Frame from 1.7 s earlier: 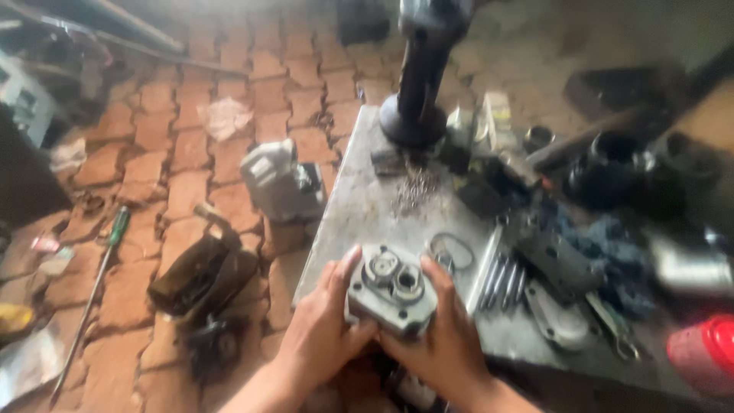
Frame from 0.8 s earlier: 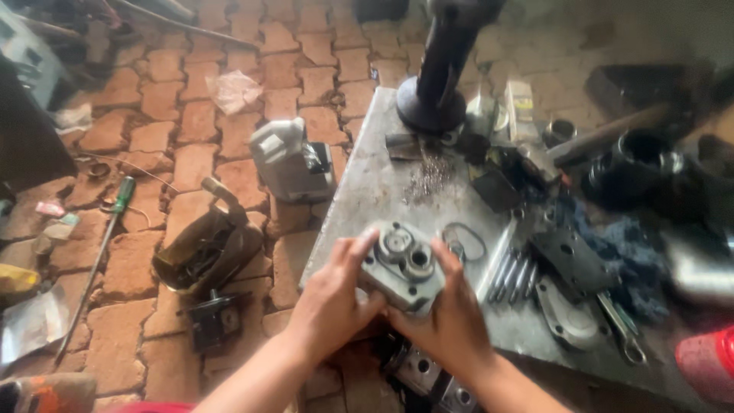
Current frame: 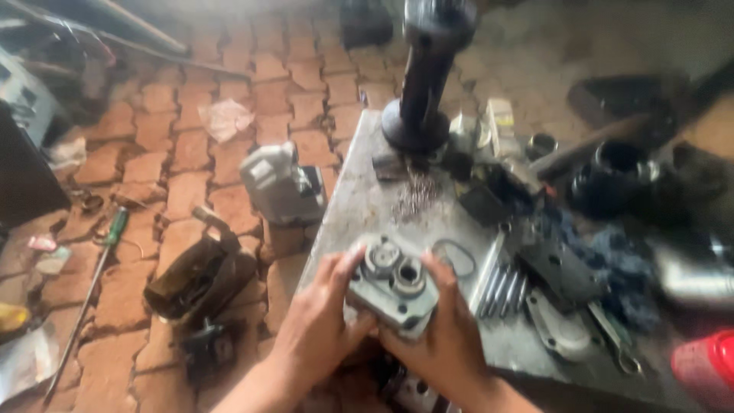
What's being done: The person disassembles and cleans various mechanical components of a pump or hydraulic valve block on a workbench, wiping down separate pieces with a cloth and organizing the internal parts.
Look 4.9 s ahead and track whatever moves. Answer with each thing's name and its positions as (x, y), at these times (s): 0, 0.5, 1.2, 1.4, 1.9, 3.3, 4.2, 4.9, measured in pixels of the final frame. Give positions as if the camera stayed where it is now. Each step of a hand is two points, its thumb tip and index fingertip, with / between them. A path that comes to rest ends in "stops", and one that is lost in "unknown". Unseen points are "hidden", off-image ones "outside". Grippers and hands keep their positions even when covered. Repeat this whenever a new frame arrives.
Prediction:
metal pump housing: (392, 289) (386, 289) (386, 297) (387, 297) (400, 301) (502, 273) (427, 303) (406, 288)
metal bearing bushing: (408, 275) (402, 275) (459, 258) stops
metal bearing bushing: (383, 257) (377, 255) (382, 245) (382, 245) (377, 243) (416, 264) (442, 251) (442, 251)
long steel gear shaft: hidden hidden (377, 269) (377, 270) hidden (515, 218) (409, 239) (329, 224)
left hand: (372, 317)/(358, 246) (366, 315)/(355, 247) (364, 319)/(358, 257) (367, 320)/(358, 257) (404, 258)/(375, 220) (424, 285)/(422, 255) (431, 246)/(420, 235) (293, 178)/(313, 191)
right hand: (380, 327)/(431, 258) (379, 328)/(428, 262) (376, 331)/(418, 266) (379, 334)/(418, 268) (375, 331)/(417, 264) (499, 297)/(534, 253) (401, 334)/(445, 267) (394, 322)/(430, 264)

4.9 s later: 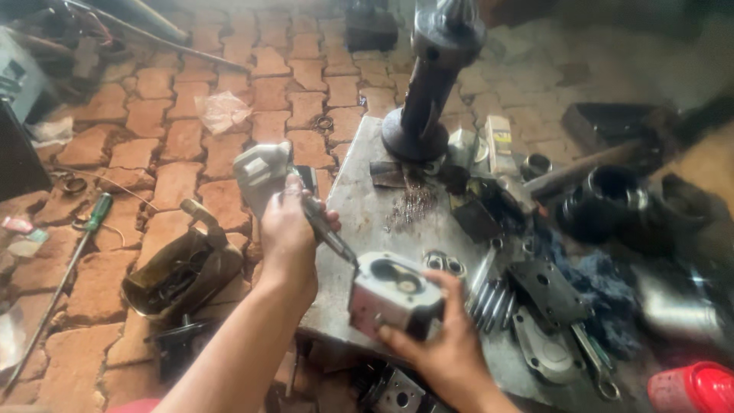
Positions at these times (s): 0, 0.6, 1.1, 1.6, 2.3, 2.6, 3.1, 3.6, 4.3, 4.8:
metal pump housing: (396, 297) (505, 265) (475, 258) (413, 265) (405, 275) (402, 273) (424, 249) (416, 262) (306, 190) (259, 197)
long steel gear shaft: (322, 227) (403, 289) (414, 280) stops
short gear with bushings: hidden hidden hidden (416, 245) (405, 266) (401, 264) (403, 257) (402, 265) hidden hidden
left hand: (290, 179)/(309, 192) (406, 247)/(396, 245) (421, 231)/(437, 238) (369, 223)/(388, 224) (349, 217)/(395, 222) (346, 216)/(388, 222) (380, 244)/(363, 215) (434, 330)/(357, 207) (248, 192)/(287, 160) (214, 184)/(259, 160)
right hand: (381, 331)/(420, 275) (547, 272)/(517, 263) (481, 289)/(507, 257) (397, 311)/(440, 259) (377, 324)/(432, 274) (376, 322)/(423, 274) (478, 251)/(436, 242) (476, 261)/(422, 261) (481, 224)/(482, 216) (530, 173)/(577, 177)

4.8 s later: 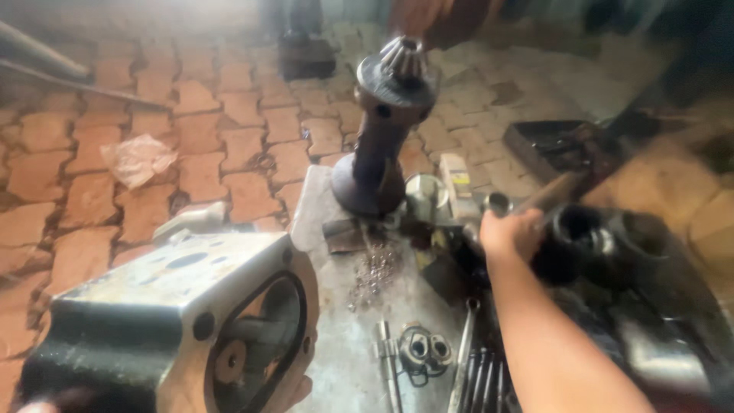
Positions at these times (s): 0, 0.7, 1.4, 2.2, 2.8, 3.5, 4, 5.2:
metal pump housing: (178, 327) (205, 341) (214, 334) outside outside outside outside outside
wooden-handled hammer: (537, 203) (555, 189) outside outside outside outside outside outside
left hand: (100, 340)/(176, 265) (86, 362)/(161, 290) (119, 377)/(206, 295) outside/(222, 398) outside outside outside outside
right hand: (487, 206)/(531, 206) (491, 223)/(519, 208) outside outside outside outside outside outside

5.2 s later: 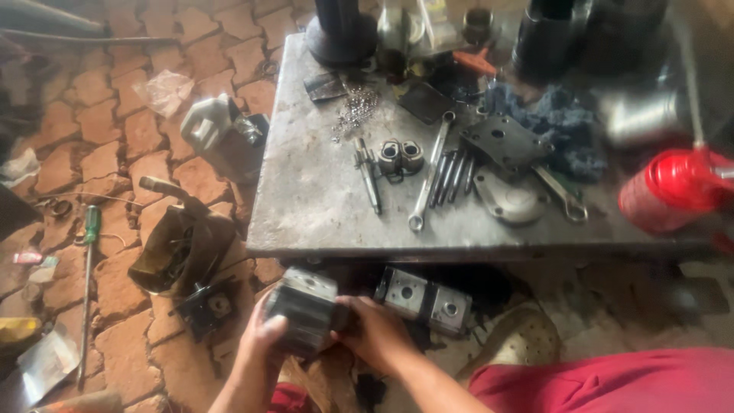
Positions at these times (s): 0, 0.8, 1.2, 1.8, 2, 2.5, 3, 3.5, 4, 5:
metal pump housing: (303, 312) (295, 328) (325, 321) (342, 322) (350, 325) (359, 330) (351, 322) (357, 324) (367, 320) (350, 321)
short gear with bushings: hidden (286, 325) (319, 317) (337, 323) (345, 324) (357, 331) (339, 326) (345, 291) (395, 214) (400, 183)
left hand: (273, 322)/(284, 286) (298, 367)/(273, 291) (339, 359)/(303, 288) (338, 336)/(320, 297) (316, 304)/(340, 290) (326, 303)/(338, 296) (327, 298)/(336, 289) (328, 294)/(343, 293) (337, 291)/(345, 288) (334, 292)/(343, 286)
right hand: (334, 333)/(337, 300) (330, 339)/(329, 308) (365, 299)/(352, 296) (368, 290)/(347, 284) (374, 288)/(352, 280) (381, 300)/(366, 295) (331, 344)/(343, 290) (350, 282)/(361, 251) (422, 184)/(417, 181) (352, 297)/(384, 258)

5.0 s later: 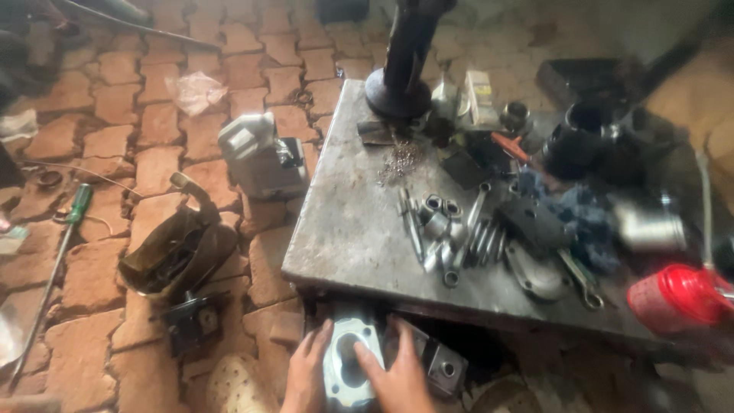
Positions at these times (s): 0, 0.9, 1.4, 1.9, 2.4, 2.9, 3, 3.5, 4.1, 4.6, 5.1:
metal pump housing: (352, 363) (349, 357) (362, 316) (359, 230) (368, 239) stops
wooden-handled hammer: hidden hidden hidden (350, 350) (387, 371) hidden hidden hidden hidden hidden hidden
large dark blue rag: (576, 216) (576, 216) (576, 216) (576, 216) (576, 216) (576, 216) (576, 216) (576, 216) (565, 221) (634, 170) (641, 172)
left hand: (326, 328)/(333, 323) (310, 334)/(325, 316) (357, 354)/(346, 321) (360, 361)/(350, 329) (394, 394)/(391, 346) (327, 326)/(334, 247) (331, 305)/(329, 231) (310, 272)/(306, 205) (337, 206)/(312, 157) (385, 215)/(362, 164) (386, 226)/(370, 169)
right hand: (354, 337)/(390, 304) (360, 335)/(363, 326) (365, 296)/(380, 258) (338, 251)/(370, 196) (391, 389)/(385, 376) (546, 393)/(555, 391) (560, 410)/(570, 407) (503, 349)/(499, 327) (579, 223)/(587, 220) (699, 142)/(660, 128) (676, 155)/(690, 126)

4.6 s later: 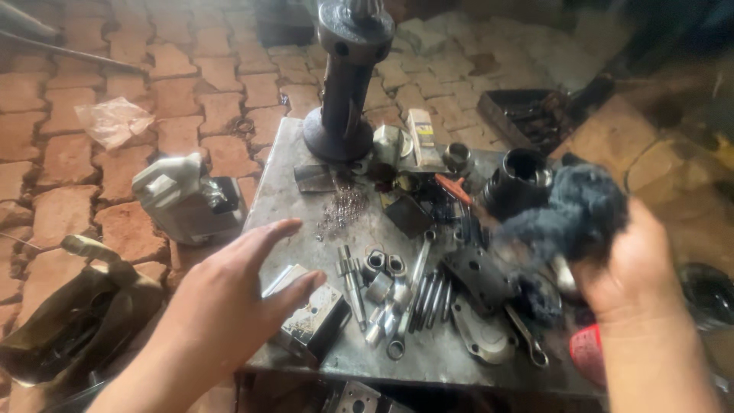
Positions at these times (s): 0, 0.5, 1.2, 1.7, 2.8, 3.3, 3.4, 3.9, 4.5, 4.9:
metal pump housing: (307, 312) (307, 312) (307, 312) (307, 312) (291, 306) (317, 311) (327, 316) (335, 320) (348, 319) (345, 311)
large dark blue rag: (568, 218) (574, 233) (530, 241) stops
small blue cloth piece: hidden hidden (532, 289) (545, 258) (288, 312) (357, 290) (366, 283) (355, 339) (365, 350) (358, 342)
left hand: (322, 279)/(297, 220) (323, 296)/(305, 228) (293, 314)/(276, 240) (296, 314)/(270, 244) (324, 343)/(273, 281) (340, 361)/(274, 281) (342, 371)/(285, 282) (332, 382)/(310, 291) (342, 386)/(332, 296) (341, 371)/(329, 286)
right hand: (620, 189)/(587, 175) (603, 210)/(614, 185) (539, 297)/(545, 293) (567, 230)/(554, 227) (290, 316)/(290, 304) (348, 297)/(348, 281) (356, 294)/(354, 280) (375, 381)/(357, 336) (386, 388)/(360, 331) (348, 371)/(352, 322)

